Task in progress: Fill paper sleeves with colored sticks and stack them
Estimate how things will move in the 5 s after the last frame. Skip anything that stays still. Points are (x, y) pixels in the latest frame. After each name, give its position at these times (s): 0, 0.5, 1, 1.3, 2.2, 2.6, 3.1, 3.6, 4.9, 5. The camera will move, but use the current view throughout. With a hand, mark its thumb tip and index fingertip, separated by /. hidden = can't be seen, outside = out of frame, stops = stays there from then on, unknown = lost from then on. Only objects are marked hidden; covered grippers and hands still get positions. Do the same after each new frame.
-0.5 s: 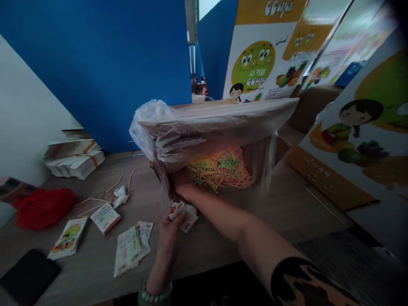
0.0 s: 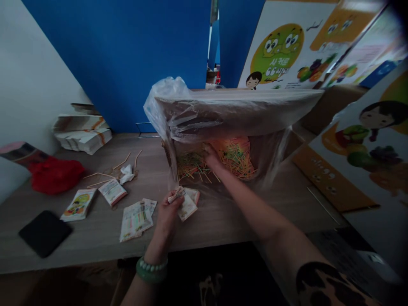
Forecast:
printed paper sleeve: (177, 196) (187, 193) (188, 195) (216, 194) (202, 201) (207, 203) (207, 201) (196, 206) (134, 222) (134, 222)
bunch of green sticks: hidden hidden (220, 174) (215, 188) (223, 194) (217, 187) (213, 194) hidden hidden hidden
left hand: (187, 196)/(183, 193) (199, 193)/(196, 191) (197, 196)/(195, 193) (218, 195)/(217, 195) (209, 204)/(205, 204) (213, 209)/(203, 214) (214, 205)/(212, 207) (197, 202)/(200, 201) unknown

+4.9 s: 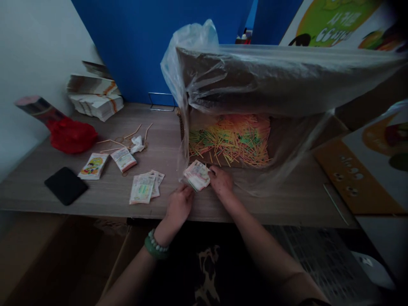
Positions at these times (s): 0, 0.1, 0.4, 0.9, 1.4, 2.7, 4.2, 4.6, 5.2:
printed paper sleeve: hidden hidden hidden (210, 167) (199, 167) (228, 150) (217, 170) (211, 167) (209, 168)
stack of empty paper sleeves: (197, 175) (198, 174) (205, 171) (200, 176) stops
bunch of yellow sticks: hidden hidden hidden hidden hidden hidden (229, 155) (232, 156) (219, 159)
right hand: (209, 172)/(206, 174) (211, 172)/(208, 174) (220, 167)/(216, 168) (216, 167)/(213, 170) (239, 157)/(228, 147) unknown

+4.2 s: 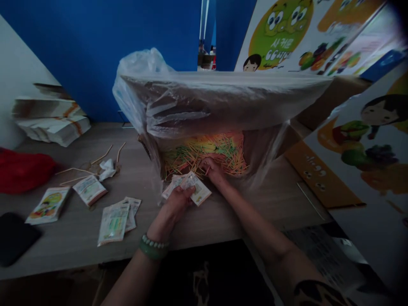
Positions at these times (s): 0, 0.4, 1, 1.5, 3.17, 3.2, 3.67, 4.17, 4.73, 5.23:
printed paper sleeve: (196, 189) (189, 186) (188, 187) (190, 189) (192, 182) (191, 182) (167, 220) (120, 222) (128, 220) (127, 221)
bunch of yellow sticks: (208, 169) (208, 172) (194, 181) (198, 175) hidden hidden hidden hidden hidden hidden
left hand: (199, 188)/(196, 185) (196, 190)/(194, 193) (195, 193)/(189, 199) (196, 193)/(186, 200) (190, 176)/(193, 176) (189, 177)/(192, 175) (163, 223)/(164, 224) (110, 214)/(109, 207) (121, 221)/(105, 211) (153, 218)/(151, 210)
right hand: (205, 164)/(203, 163) (208, 161)/(210, 160) (195, 169)/(197, 172) (198, 166)/(198, 167) (210, 165)/(211, 160) (209, 169)/(209, 164) (169, 228)/(164, 230) (138, 226)/(138, 215) (216, 266)/(214, 274) (241, 248)/(237, 249)

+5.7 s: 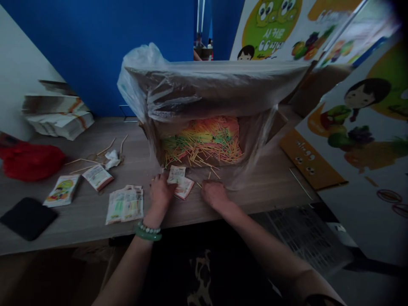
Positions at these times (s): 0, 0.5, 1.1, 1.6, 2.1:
left hand: (173, 183)/(169, 177) (167, 181)/(169, 180) (175, 183)/(175, 183) (185, 156)/(184, 149) (191, 141)/(195, 141)
right hand: (205, 188)/(203, 190) (196, 155)/(189, 149) (201, 145)/(199, 144) (198, 146)/(194, 148) (192, 152)/(187, 149)

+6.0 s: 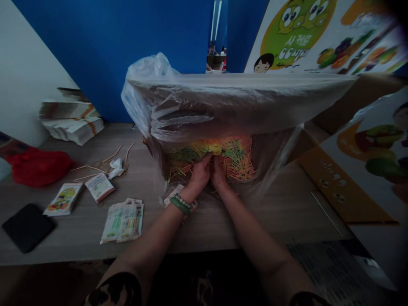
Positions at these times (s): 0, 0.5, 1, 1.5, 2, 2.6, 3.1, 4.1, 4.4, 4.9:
printed paper sleeve: hidden hidden hidden hidden (170, 200) (192, 183) (174, 198) (183, 200) (182, 201) (179, 201)
stack of empty paper sleeves: (178, 197) (178, 197) (178, 197) (181, 202) (185, 206) stops
bunch of orange sticks: hidden hidden hidden (204, 168) (204, 169) (200, 177) (193, 185) (192, 193) (190, 196) (186, 195)
left hand: (210, 164)/(218, 155) (202, 161)/(207, 151) unknown
right hand: (208, 164)/(206, 160) (208, 165)/(201, 161) (204, 166)/(199, 165) (202, 167)/(199, 163) (203, 166)/(199, 167) (197, 180)/(196, 182) (193, 167)/(194, 172) (200, 178)/(196, 184) (197, 180)/(194, 188) (192, 179)/(191, 185)

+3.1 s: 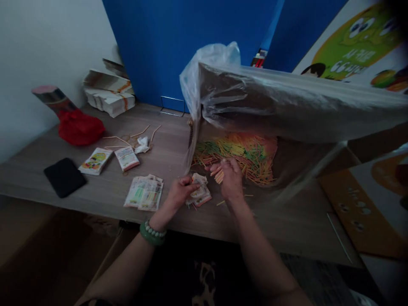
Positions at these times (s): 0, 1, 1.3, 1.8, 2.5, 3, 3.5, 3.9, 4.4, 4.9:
printed paper sleeve: (195, 183) (207, 186) (206, 186) (203, 186) (203, 182) (191, 193) (146, 187) (154, 194) stops
bunch of orange sticks: (219, 175) (221, 180) (220, 182) (216, 181) (205, 173) hidden hidden hidden hidden hidden
left hand: (202, 184)/(196, 189) (213, 189)/(210, 190) (212, 190)/(208, 192) (209, 192)/(207, 193) (203, 178)/(206, 177) (190, 193)/(191, 196) (152, 183)/(151, 182) (191, 192)/(195, 186) (197, 184)/(197, 184) (198, 187)/(197, 184)
right hand: (224, 158)/(222, 163) (233, 169)/(226, 173) (230, 170)/(226, 176) (225, 167)/(222, 173) (209, 180)/(206, 177) (184, 200)/(185, 200) (204, 192)/(207, 189) (215, 188)/(211, 193) (206, 161)/(203, 157) unknown

